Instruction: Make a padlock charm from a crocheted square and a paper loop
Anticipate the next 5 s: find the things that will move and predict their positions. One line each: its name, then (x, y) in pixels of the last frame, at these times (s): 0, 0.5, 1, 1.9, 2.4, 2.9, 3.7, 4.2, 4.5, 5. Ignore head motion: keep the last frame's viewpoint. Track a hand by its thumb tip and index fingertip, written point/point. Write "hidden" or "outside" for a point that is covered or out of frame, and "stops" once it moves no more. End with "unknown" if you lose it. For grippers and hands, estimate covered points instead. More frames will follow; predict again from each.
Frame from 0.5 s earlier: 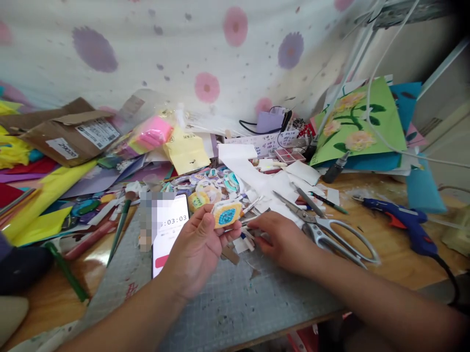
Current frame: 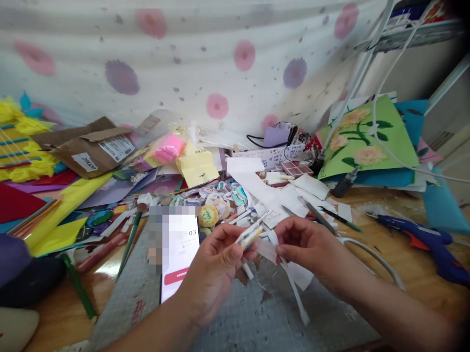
yellow and blue crocheted square: (250, 237) (253, 236) (255, 244) (263, 255) (255, 249) (285, 279) (283, 283) (283, 285) (280, 283) (280, 272)
white paper strip: (291, 279) (303, 273) (315, 298) (293, 281) (282, 274) (305, 235) (296, 226) (295, 229) (293, 229) (303, 233)
left hand: (243, 243)/(244, 233) (247, 244)/(247, 234) (258, 260)/(251, 240) (270, 280)/(259, 250) (252, 255)/(250, 241) (268, 275)/(277, 267) (264, 280)/(277, 267) (264, 280)/(278, 270) (261, 276)/(277, 266) (269, 275)/(270, 266)
right hand: (272, 246)/(275, 241) (283, 241)/(285, 240) (280, 262)/(284, 265) (275, 273)/(273, 287) (305, 315)/(302, 293) (331, 275)/(326, 274) (308, 256)/(313, 261) (297, 267)/(307, 266) (306, 261)/(305, 262) (313, 259)/(320, 267)

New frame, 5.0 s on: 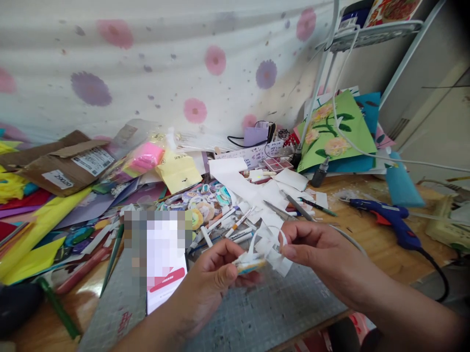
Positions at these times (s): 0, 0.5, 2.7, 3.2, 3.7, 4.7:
yellow and blue crocheted square: (251, 264) (242, 258) (210, 231) (217, 250) (203, 224) (222, 257)
white paper strip: (270, 226) (254, 236) (203, 240) (206, 257) (193, 230) (214, 276)
large silver scissors: (297, 218) (307, 231) hidden hidden (310, 274) (315, 234)
left hand: (238, 268)/(244, 261) (233, 251)/(236, 248) (188, 228)/(207, 208) (187, 249)/(213, 231) (182, 222)/(203, 209) (199, 248)/(230, 242)
right hand: (277, 248)/(286, 254) (328, 247)/(318, 234) unknown

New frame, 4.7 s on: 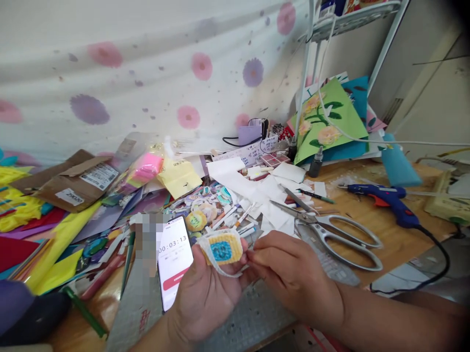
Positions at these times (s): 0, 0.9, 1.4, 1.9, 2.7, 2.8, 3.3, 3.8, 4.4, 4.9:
yellow and blue crocheted square: (222, 249) (224, 244) (243, 260) (249, 267) (253, 278) (257, 282) (263, 287) (266, 296) (262, 291) (260, 292)
white paper strip: (216, 267) (219, 259) (261, 238) (259, 236) (264, 254) (267, 255) (276, 259) (269, 262) (267, 273) (266, 273)
left hand: (200, 243)/(229, 235) (201, 242)/(226, 227) (226, 259)/(242, 245) (235, 275)/(247, 258) (237, 292)/(250, 270) (245, 301)/(253, 274) (253, 283)/(263, 274) (248, 286)/(270, 280) (248, 272)/(265, 278) (247, 267)/(260, 276)
right hand: (253, 258)/(248, 269) (239, 275)/(227, 271) (259, 245)/(271, 249) (260, 253)/(271, 250) (269, 226)/(270, 261) (268, 226)/(264, 258) (271, 252)/(272, 253) (271, 264)/(272, 265) (271, 266)/(282, 270) (269, 268)/(272, 275)

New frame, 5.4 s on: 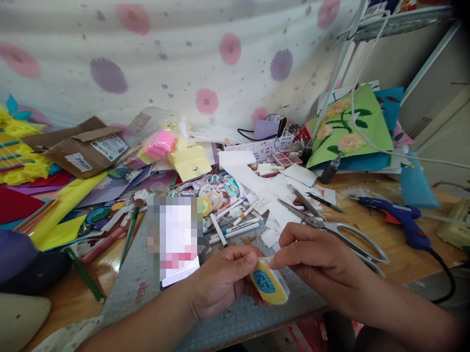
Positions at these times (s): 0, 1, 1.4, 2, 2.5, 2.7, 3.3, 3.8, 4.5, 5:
yellow and blue crocheted square: (268, 283) (260, 257) (263, 256) (264, 250) (263, 249) (260, 246) (258, 246) (261, 249) (251, 238) (262, 249)
white paper strip: (270, 262) (270, 242) (273, 237) (265, 226) (267, 223) (265, 228) (264, 216) (267, 220) (252, 207) (265, 221)
left hand: (258, 256)/(266, 269) (252, 239)/(263, 245) (254, 241)/(264, 243) (254, 243)/(266, 240) (252, 242)/(264, 237) (249, 240)/(260, 236) (246, 239)/(258, 235) (252, 248)/(261, 236) (237, 231)/(245, 229) (249, 243)/(258, 235)
right hand: (288, 260)/(268, 276) (289, 252)/(294, 254) (277, 244)/(283, 239) (272, 226)/(275, 226) (287, 223)/(281, 227) (293, 243)/(278, 236) (298, 242)/(286, 235) (288, 250)/(268, 243) (344, 201)/(342, 214) (282, 241)/(276, 240)

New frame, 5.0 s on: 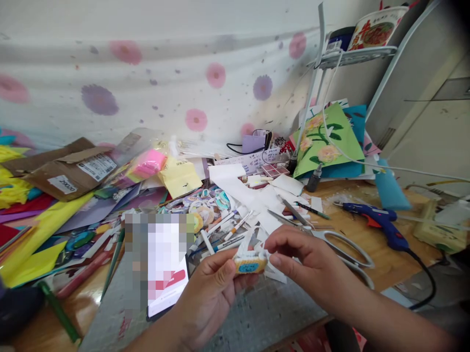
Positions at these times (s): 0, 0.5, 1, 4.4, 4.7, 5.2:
yellow and blue crocheted square: (250, 265) (250, 266) (242, 257) (231, 241) stops
white paper strip: (252, 236) (252, 239) (246, 236) (242, 231) stops
left hand: (236, 260)/(245, 251) (235, 263)/(245, 252) (229, 247)/(241, 250) (219, 234)/(230, 237) stops
right hand: (269, 255)/(264, 255) (272, 246)/(274, 255) (286, 239)/(289, 250) unknown

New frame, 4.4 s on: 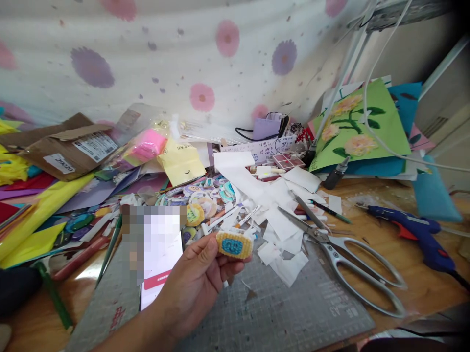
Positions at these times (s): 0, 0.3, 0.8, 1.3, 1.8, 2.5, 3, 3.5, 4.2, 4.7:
yellow and blue crocheted square: (234, 245) (235, 245) (236, 248) (235, 250) (234, 250) (234, 251) (234, 251) (236, 252) (259, 293) (218, 242)
white paper strip: (248, 234) (250, 234) (250, 234) (250, 237) (250, 238) (250, 239) (251, 238) (252, 240) (260, 246) (213, 200)
left hand: (221, 236)/(234, 240) (221, 238)/(235, 239) (220, 240)/(235, 244) (220, 240)/(235, 246) (222, 242)/(236, 244) (222, 243)/(235, 247) (222, 242)/(236, 246) (222, 243)/(235, 245) (250, 325)/(259, 272) (209, 246)/(221, 222)

